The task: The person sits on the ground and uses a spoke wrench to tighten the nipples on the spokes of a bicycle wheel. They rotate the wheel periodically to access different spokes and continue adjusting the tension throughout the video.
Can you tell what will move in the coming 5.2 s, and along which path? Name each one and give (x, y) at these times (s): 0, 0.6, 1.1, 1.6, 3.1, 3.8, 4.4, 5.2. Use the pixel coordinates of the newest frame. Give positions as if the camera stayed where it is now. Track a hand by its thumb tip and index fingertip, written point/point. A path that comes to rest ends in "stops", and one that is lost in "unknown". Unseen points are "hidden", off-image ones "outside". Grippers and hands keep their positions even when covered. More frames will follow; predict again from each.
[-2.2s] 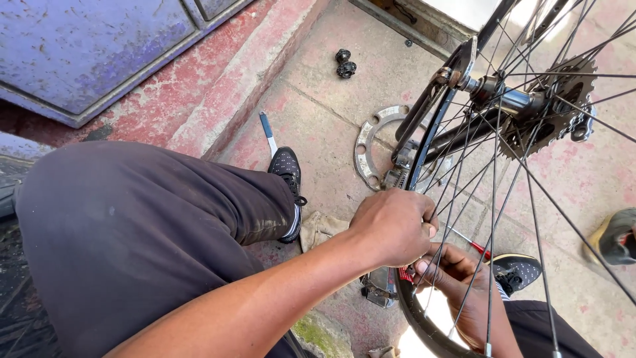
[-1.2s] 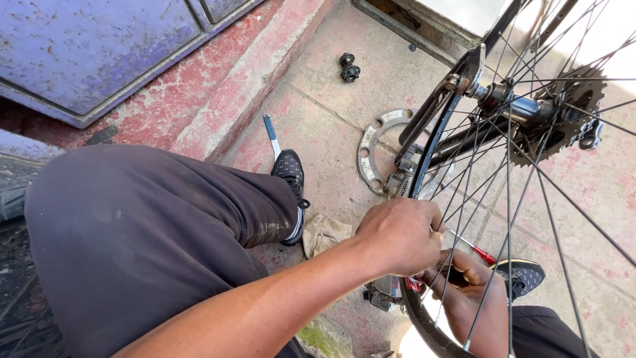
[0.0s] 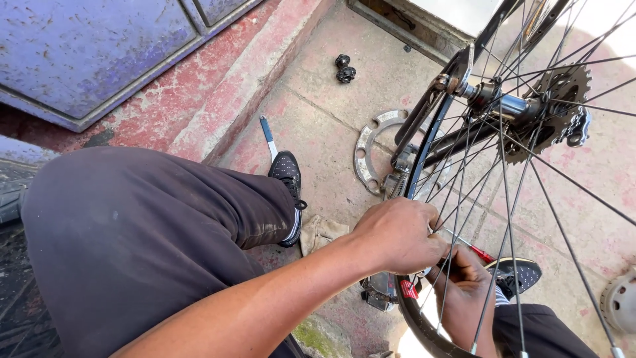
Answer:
black spoked bicycle wheel: (512, 106) (507, 107) (506, 108) (505, 109) (501, 111) (510, 110) (544, 104) (531, 100)
round silver spoke wrench: (423, 271) (419, 268) (416, 271) (414, 274) hidden (441, 251) stops
left hand: (431, 245)/(430, 232) (433, 241)/(429, 228) (437, 244)/(432, 234) (435, 245)/(430, 236) (428, 260)/(405, 270) (442, 223)/(433, 232) (501, 191)/(499, 203) (469, 174)/(457, 195)
right hand: (425, 268)/(429, 256) (418, 263)/(428, 258) (420, 268)/(428, 261) (420, 268)/(416, 268) (421, 275)/(418, 269) (447, 255)/(451, 241) stops

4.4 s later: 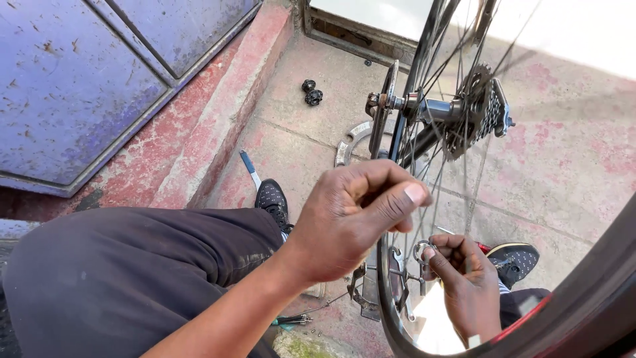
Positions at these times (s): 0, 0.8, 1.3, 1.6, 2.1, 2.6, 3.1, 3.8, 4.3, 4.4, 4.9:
round silver spoke wrench: (424, 253) (423, 253) (425, 255) (424, 257) (424, 258) (422, 259) (420, 259) (417, 259) (414, 258) (414, 258) (409, 259)
left hand: (418, 197)/(426, 206) (401, 181)/(398, 202) (397, 178)/(392, 201) (404, 189)/(400, 202) (422, 194)/(434, 152) (414, 183)/(418, 189) (395, 184)/(377, 231) (391, 200)/(393, 221) (397, 218)/(395, 235) (401, 219)/(396, 234) (406, 210)/(400, 217)
right hand: (430, 252)/(431, 242) (429, 253)/(429, 242) (431, 256)/(432, 243) (430, 257)/(429, 245) (427, 258)/(429, 250) (428, 259)/(427, 250) (427, 259)/(424, 249) (424, 259)/(423, 250) (417, 257)/(417, 250) (417, 256)/(416, 249) (414, 257)/(412, 244)

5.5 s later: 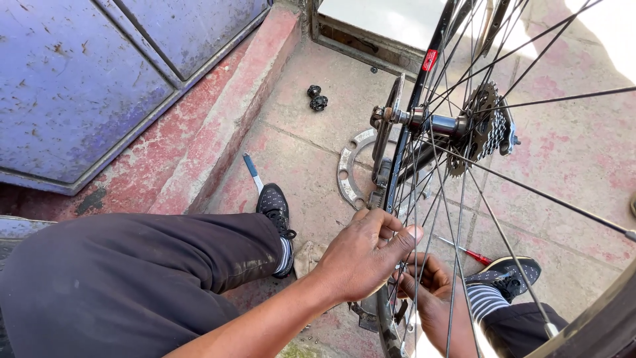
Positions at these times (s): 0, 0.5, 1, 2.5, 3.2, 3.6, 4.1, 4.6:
left hand: (415, 230)/(396, 234) (416, 236)/(397, 244) (421, 239)/(401, 250) (421, 241)/(381, 219) (430, 259)/(380, 289) (421, 259)/(379, 281) (422, 257)/(381, 276) (425, 264)/(389, 228)
right hand: (399, 277)/(401, 262) (397, 278)/(399, 260) (394, 282)/(397, 266) (385, 292)/(382, 283) (404, 293)/(403, 291) (398, 290)/(401, 295) (396, 284)/(396, 283) (398, 275)/(396, 262)

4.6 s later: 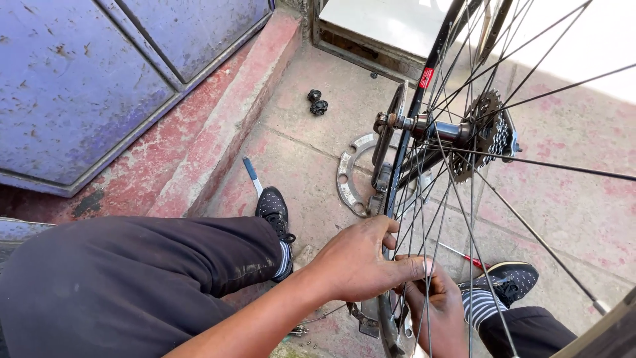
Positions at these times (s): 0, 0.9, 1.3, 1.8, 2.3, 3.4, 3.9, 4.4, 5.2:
left hand: (425, 267)/(389, 232) (377, 231)/(373, 222) (382, 215)/(380, 218) (384, 215)/(381, 220) (384, 215)/(382, 220) (417, 242)/(400, 230) (394, 240)/(377, 232) (380, 224)/(380, 230) (384, 220)/(384, 229)
right hand: (397, 279)/(395, 266) (420, 271)/(425, 252) (421, 271)/(427, 258) (421, 272)/(427, 256) (420, 273)/(424, 255) (419, 274)/(422, 258) stops

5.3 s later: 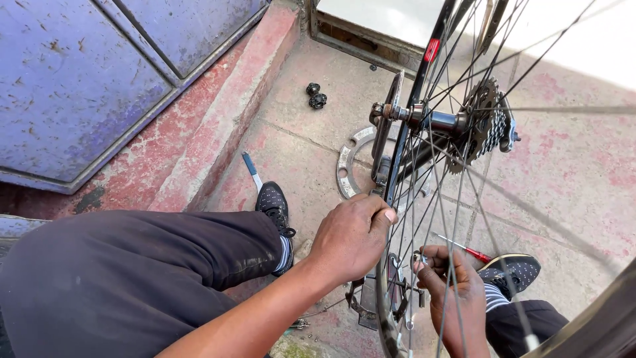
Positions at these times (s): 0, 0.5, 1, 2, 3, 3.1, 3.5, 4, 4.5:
round silver spoke wrench: (419, 261) (419, 262) (418, 262) (413, 264) (412, 267) (414, 266) (413, 267) (459, 257) (464, 248)
left hand: (387, 214)/(385, 224) (387, 216)/(388, 221) (391, 220)/(391, 229) (414, 219)/(392, 199) (410, 194)/(396, 214) (412, 194)/(397, 217) (406, 193)/(392, 221) (423, 202)/(409, 205) (397, 214)/(399, 225)
right hand: (418, 267)/(421, 254) (418, 267)/(421, 253) (416, 268)/(420, 254) (414, 270)/(416, 257) (412, 271)/(411, 259) (414, 271)/(413, 258) (414, 274)/(415, 259) (465, 264)/(469, 244) (495, 354)/(502, 351)

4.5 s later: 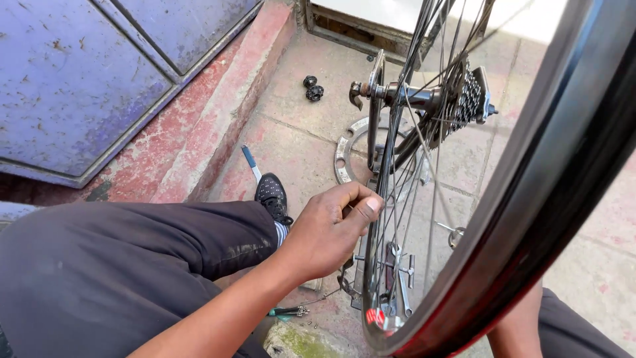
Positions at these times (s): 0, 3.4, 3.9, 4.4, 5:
black spoked bicycle wheel: (423, 99) (423, 101) (421, 104) (419, 104) (409, 106)
round silver spoke wrench: (457, 238) (438, 251) (433, 252) stops
left hand: (374, 199)/(380, 211) (378, 226)/(371, 211) (374, 231)/(369, 211) (368, 235)/(372, 224) (373, 216)/(377, 227)
right hand: (489, 343)/(496, 339) (458, 324)/(465, 310) (436, 255)/(441, 244) stops

